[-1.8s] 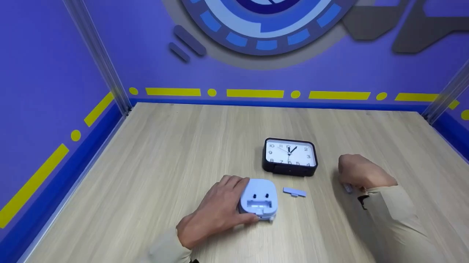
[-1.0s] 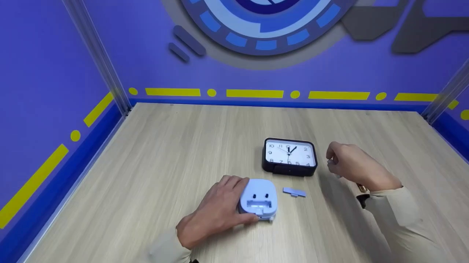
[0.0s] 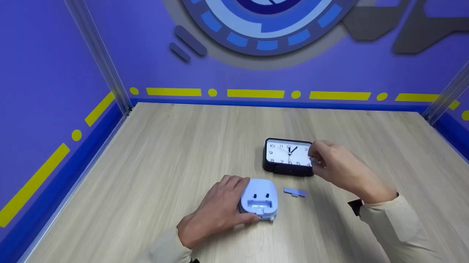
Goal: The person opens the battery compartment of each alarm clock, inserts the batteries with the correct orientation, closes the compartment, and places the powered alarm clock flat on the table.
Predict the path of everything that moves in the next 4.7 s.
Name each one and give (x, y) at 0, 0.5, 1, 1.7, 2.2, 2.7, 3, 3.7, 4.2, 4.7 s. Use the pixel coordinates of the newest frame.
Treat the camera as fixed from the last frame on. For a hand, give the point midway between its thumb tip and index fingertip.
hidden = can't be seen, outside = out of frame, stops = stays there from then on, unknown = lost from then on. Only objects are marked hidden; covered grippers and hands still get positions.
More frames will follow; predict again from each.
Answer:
silver-grey battery: (314, 160) (305, 168) (293, 174) (278, 186) (271, 192) (269, 199) (268, 203) (266, 203) stops
right hand: (317, 164) (303, 169) (292, 176) (277, 189) (269, 194) (268, 203) (270, 207) (275, 206) stops

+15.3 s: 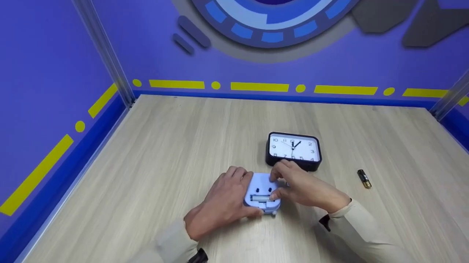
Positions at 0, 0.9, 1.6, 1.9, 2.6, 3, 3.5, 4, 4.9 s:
right hand: (273, 191) (272, 191) (273, 194) (273, 193) (272, 193) (271, 193) (280, 184) (295, 185) (301, 184)

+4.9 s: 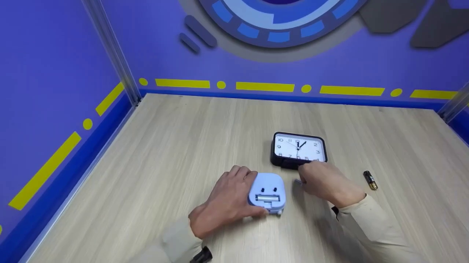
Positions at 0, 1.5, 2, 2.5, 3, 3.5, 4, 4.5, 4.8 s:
light blue battery cover: (303, 183) (272, 191) (265, 197) stops
right hand: (306, 184) (281, 196) (277, 202) (275, 203) (274, 204) (270, 203) stops

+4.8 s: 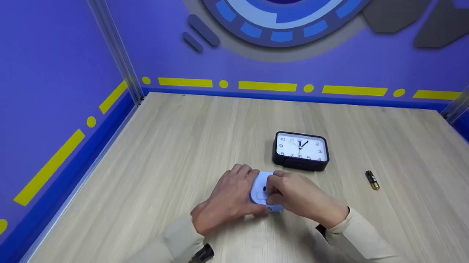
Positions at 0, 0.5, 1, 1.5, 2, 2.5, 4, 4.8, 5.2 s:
light blue alarm clock: (262, 190) (268, 190) (267, 191) (268, 191) (267, 191) (268, 191) (242, 175) (229, 160) (229, 152)
light blue battery cover: (263, 196) (265, 196) (265, 197) (266, 197) (266, 196) (269, 198) (240, 180) (228, 164) (228, 155)
left hand: (266, 195) (266, 194) (267, 194) (267, 193) (265, 192) (252, 187) (228, 170) (216, 159) (216, 150)
right hand: (273, 200) (272, 191) (273, 191) (274, 191) (275, 188) (289, 191) (261, 176) (246, 158) (246, 150)

